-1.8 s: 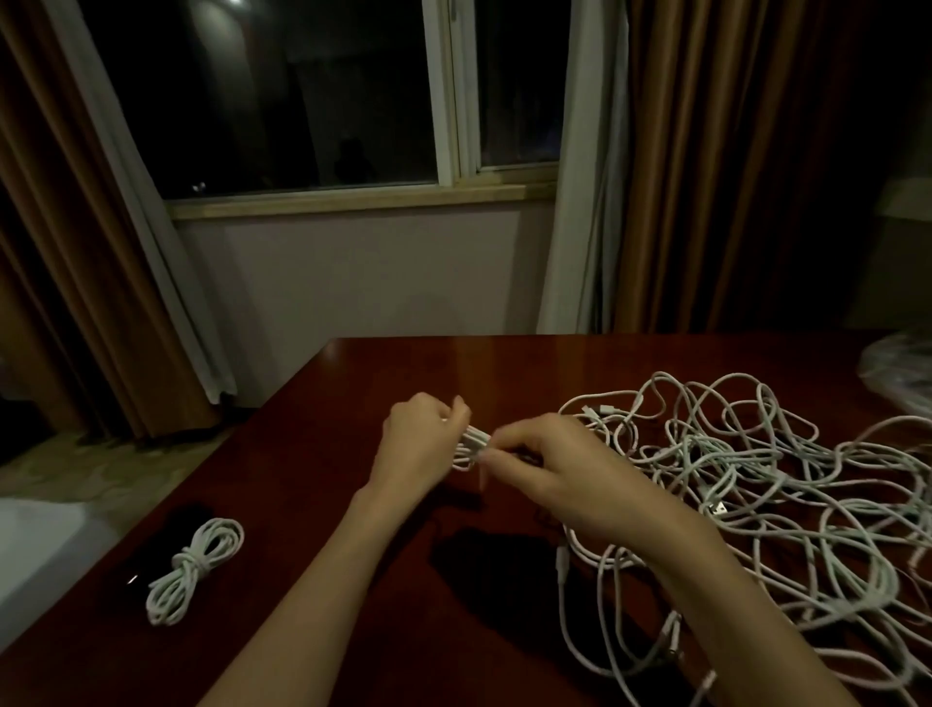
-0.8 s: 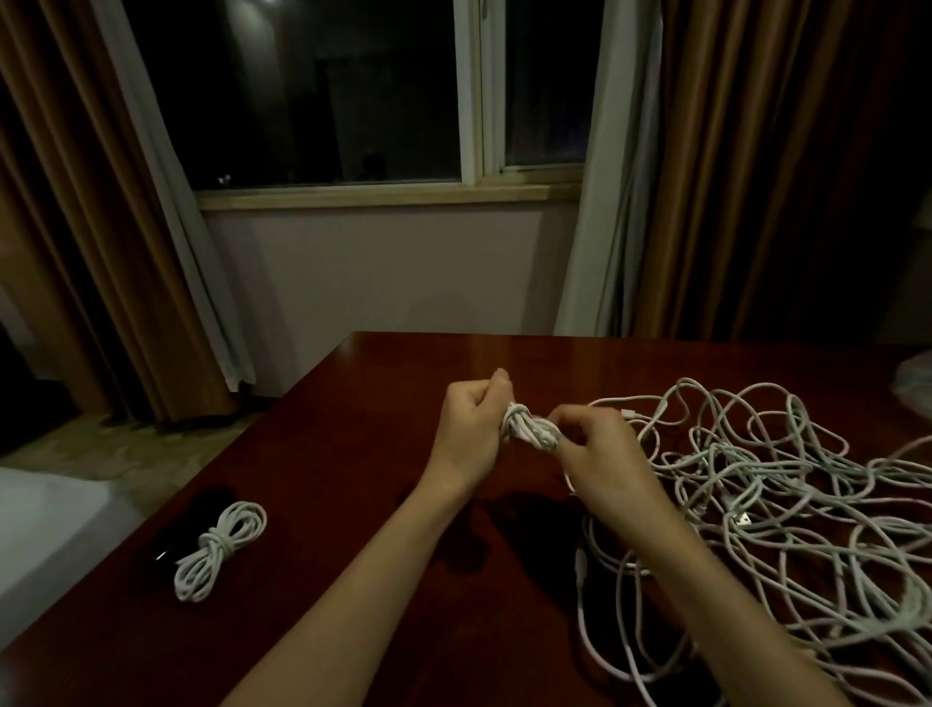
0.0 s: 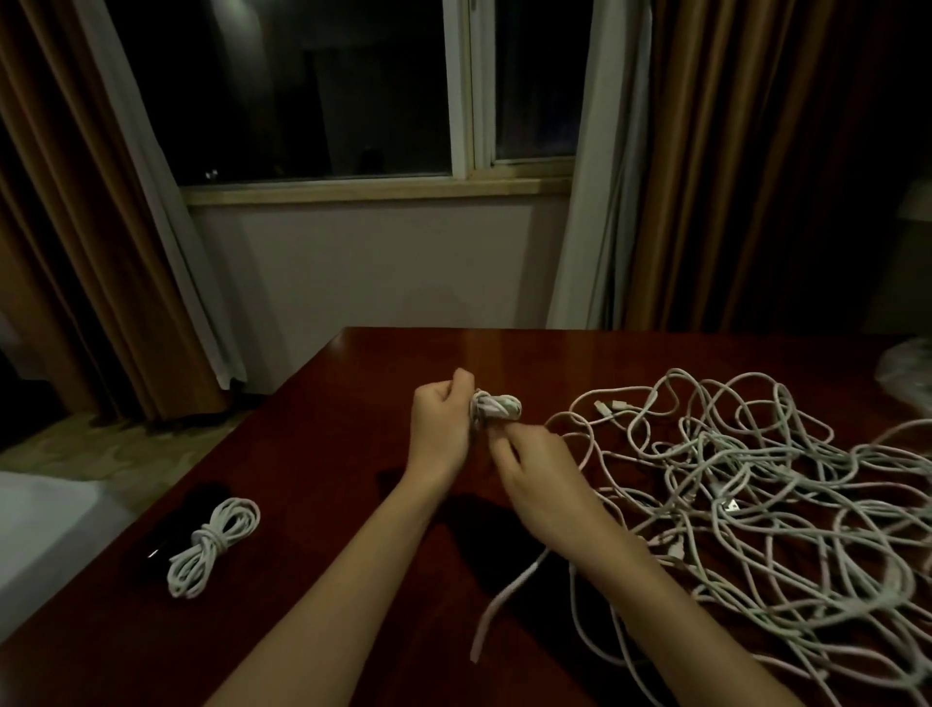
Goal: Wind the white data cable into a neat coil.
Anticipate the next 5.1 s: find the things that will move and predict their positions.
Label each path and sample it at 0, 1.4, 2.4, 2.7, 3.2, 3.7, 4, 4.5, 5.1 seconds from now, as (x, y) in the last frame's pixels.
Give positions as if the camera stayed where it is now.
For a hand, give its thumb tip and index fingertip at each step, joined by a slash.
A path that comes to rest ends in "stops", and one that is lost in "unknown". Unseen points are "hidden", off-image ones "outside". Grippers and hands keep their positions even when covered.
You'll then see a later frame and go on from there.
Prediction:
white data cable: (488, 408) (485, 433) (526, 401) (517, 403) (530, 413) (539, 422) (534, 422) (531, 413) (555, 427)
left hand: (465, 372)/(467, 418) (494, 390)/(495, 441) (541, 389)/(549, 411) (523, 390)/(533, 402) (536, 403)/(549, 395) (541, 401)/(564, 403) (543, 414)/(553, 403) (540, 409)/(549, 400) (562, 411)/(559, 392)
right hand: (479, 428)/(478, 469) (489, 419)/(486, 445) (518, 422)/(533, 418) (512, 434)/(522, 423) (524, 407)/(531, 406) (551, 390)/(547, 392) (558, 387)/(555, 392) (573, 379)/(560, 383) (552, 404)/(544, 393)

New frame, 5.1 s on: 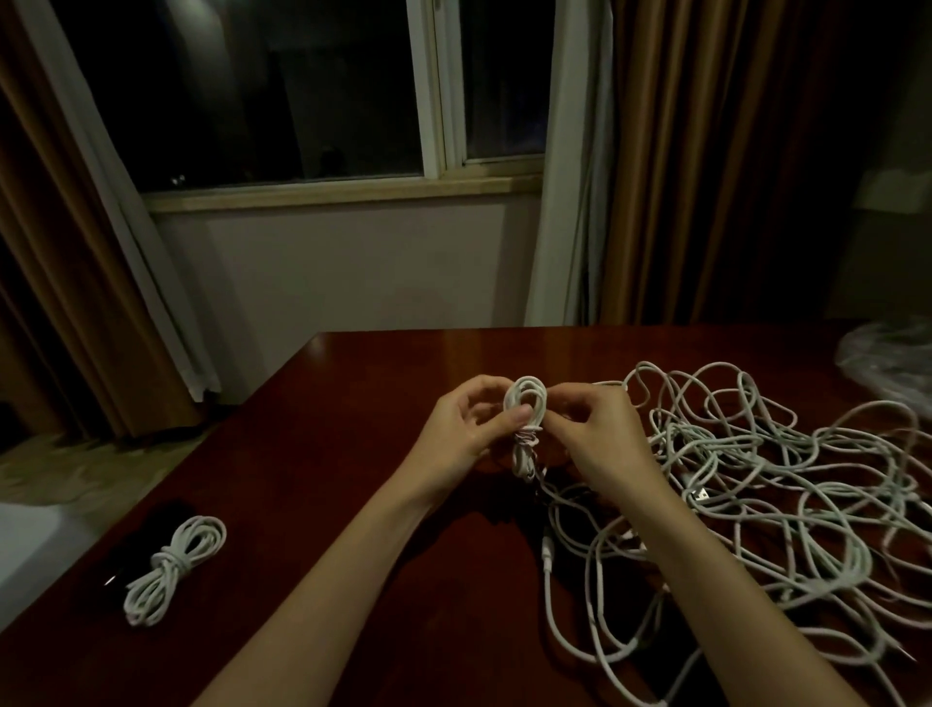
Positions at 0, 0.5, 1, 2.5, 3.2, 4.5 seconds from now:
white data cable: (526, 426) (523, 413) (522, 421) (372, 467) (174, 583) (191, 573)
left hand: (531, 409)/(529, 390) (526, 398)/(511, 375) (527, 406)/(524, 380) (369, 460)/(369, 440) (191, 549)/(202, 541) (495, 387)/(506, 403)
right hand: (523, 403)/(514, 392) (519, 396)/(541, 353) (537, 373)/(536, 370) (376, 459)/(379, 442) (172, 566)/(204, 549) (490, 402)/(480, 407)

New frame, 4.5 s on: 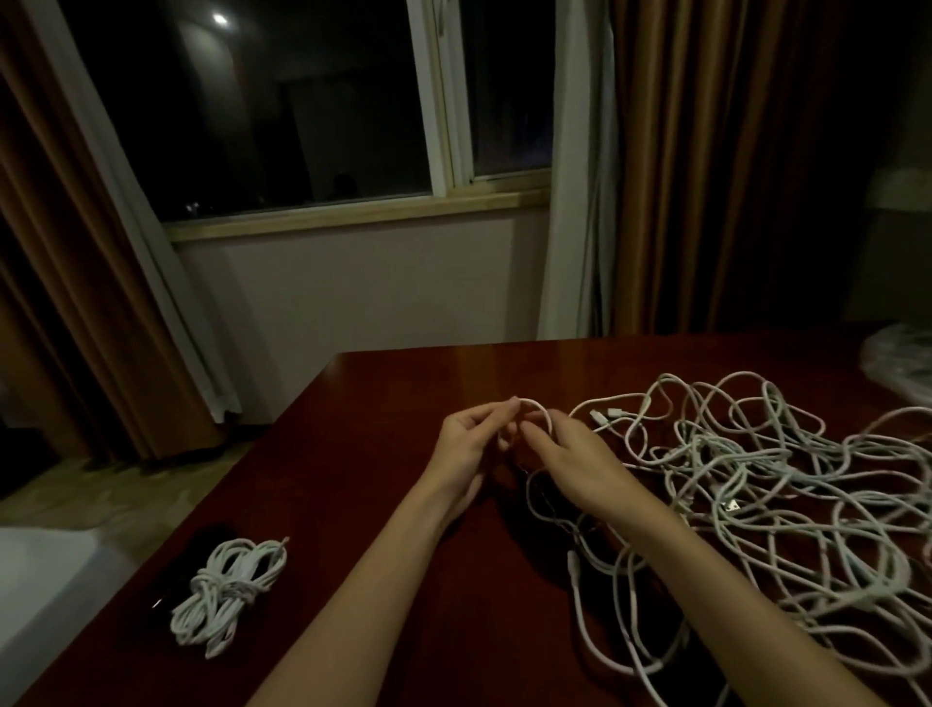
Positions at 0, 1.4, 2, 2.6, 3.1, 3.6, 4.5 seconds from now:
white data cable with frayed section: (533, 408) (497, 421) (497, 439) (502, 415) (506, 417) (496, 418) (502, 413)
left hand: (520, 405)/(532, 420) (453, 387)/(455, 410) (554, 416)/(552, 462) (471, 415)/(475, 445) (546, 400)/(571, 432) (468, 395)/(479, 418) (528, 404)/(527, 411)
right hand: (516, 419)/(505, 424) (542, 444)/(536, 460) (541, 431)/(536, 444) (571, 404)/(560, 420) (545, 417)/(529, 420) (573, 415)/(567, 427) (558, 434)/(549, 433)

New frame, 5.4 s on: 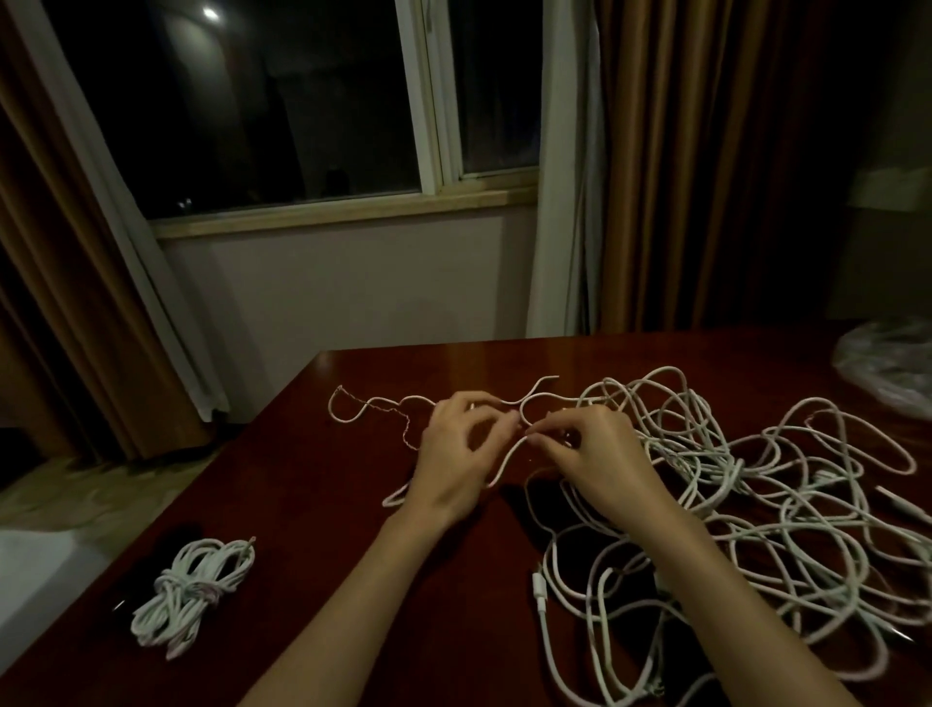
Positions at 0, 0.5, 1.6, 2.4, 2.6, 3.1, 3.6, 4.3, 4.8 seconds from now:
white data cable with frayed section: (473, 437) (438, 410) (442, 407) (448, 412) (451, 412) (464, 434) (442, 442) (478, 457) (490, 440)
left hand: (517, 415)/(525, 423) (415, 374)/(435, 402) (405, 387)/(428, 406) (468, 386)/(480, 427) (481, 385)/(521, 418) (485, 387)/(532, 391) (459, 380)/(467, 414) (506, 408)/(535, 451) (530, 428)/(538, 454)
right hand: (528, 432)/(522, 424) (543, 418)/(536, 429) (524, 433)/(513, 431) (530, 398)/(523, 378) (527, 401)/(527, 385) (509, 404)/(518, 394) (490, 455)/(491, 463) (493, 460)/(493, 444) (526, 427)/(523, 427)

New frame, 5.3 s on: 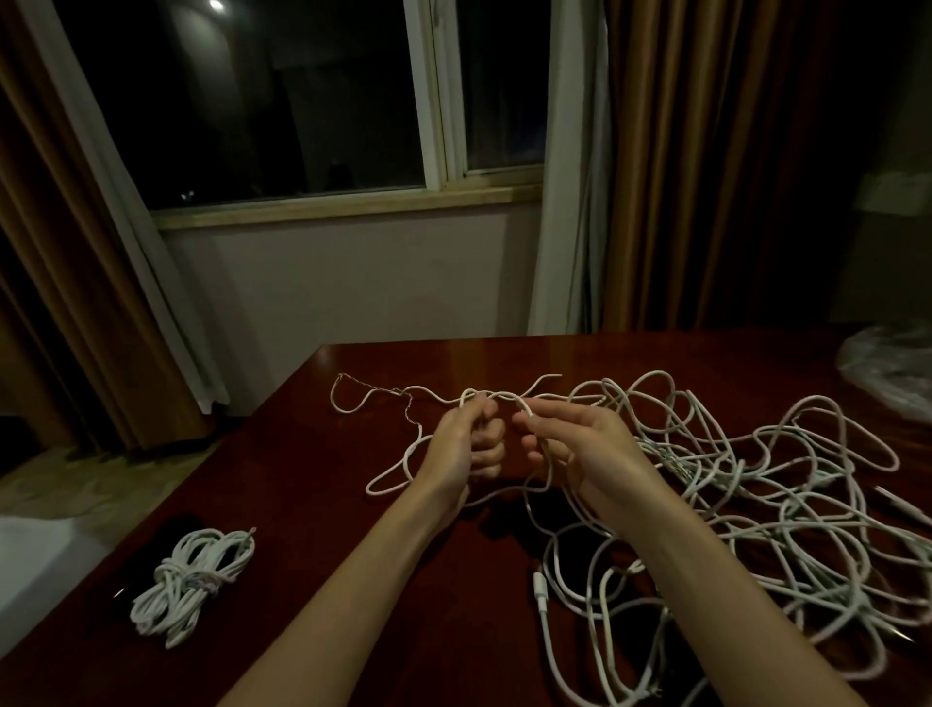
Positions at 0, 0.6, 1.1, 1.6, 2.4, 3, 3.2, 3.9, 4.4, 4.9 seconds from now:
white data cable with frayed section: (481, 423) (472, 436) (453, 433) (446, 439) (485, 461) (503, 446) (477, 432) (482, 433) (456, 432) (449, 431)
left hand: (485, 391)/(490, 417) (486, 385)/(524, 417) (448, 380)/(479, 396) (447, 369)/(453, 414) (501, 390)/(500, 443) (517, 404)/(526, 453) (489, 385)/(485, 430) (504, 382)/(524, 431) (452, 372)/(470, 409) (452, 375)/(459, 414)
right hand: (520, 417)/(511, 402) (481, 440)/(477, 389) (460, 462)/(449, 440) (466, 477)/(487, 479) (512, 451)/(509, 443) (515, 418)/(524, 412) (531, 403)/(522, 411) (493, 425)/(483, 411) (456, 467)/(457, 476) (464, 486)/(462, 485)

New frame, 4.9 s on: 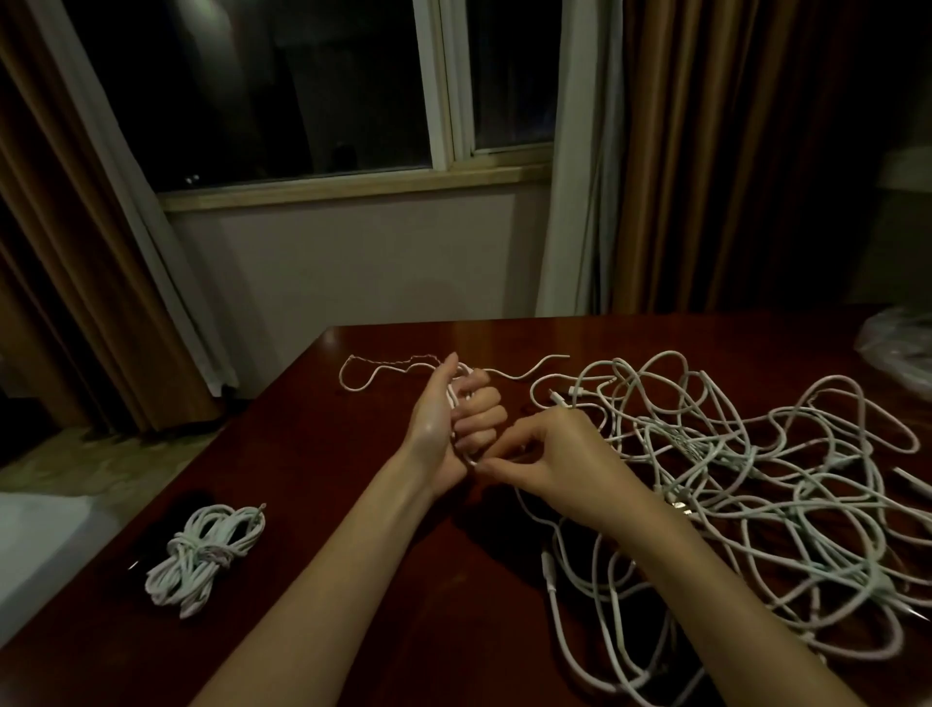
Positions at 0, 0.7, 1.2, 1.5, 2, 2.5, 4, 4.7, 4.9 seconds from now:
white data cable with frayed section: (457, 410) (489, 429) (495, 437) (510, 425) (494, 407) (486, 402) (447, 406) (499, 414) (509, 418)
left hand: (461, 354)/(467, 393) (510, 363)/(523, 419) (519, 379)/(524, 420) (530, 385)/(549, 418) (507, 370)/(498, 408) (513, 369)/(529, 409) (446, 349)/(455, 391) (528, 375)/(525, 427) (536, 385)/(522, 439)
right hand: (473, 465)/(471, 464) (498, 451)/(510, 428) (504, 430)/(511, 419) (538, 388)/(531, 387) (545, 373)/(533, 375) (497, 414)/(478, 387) (483, 451)/(490, 450) (521, 396)/(526, 389) (529, 393)/(530, 386)

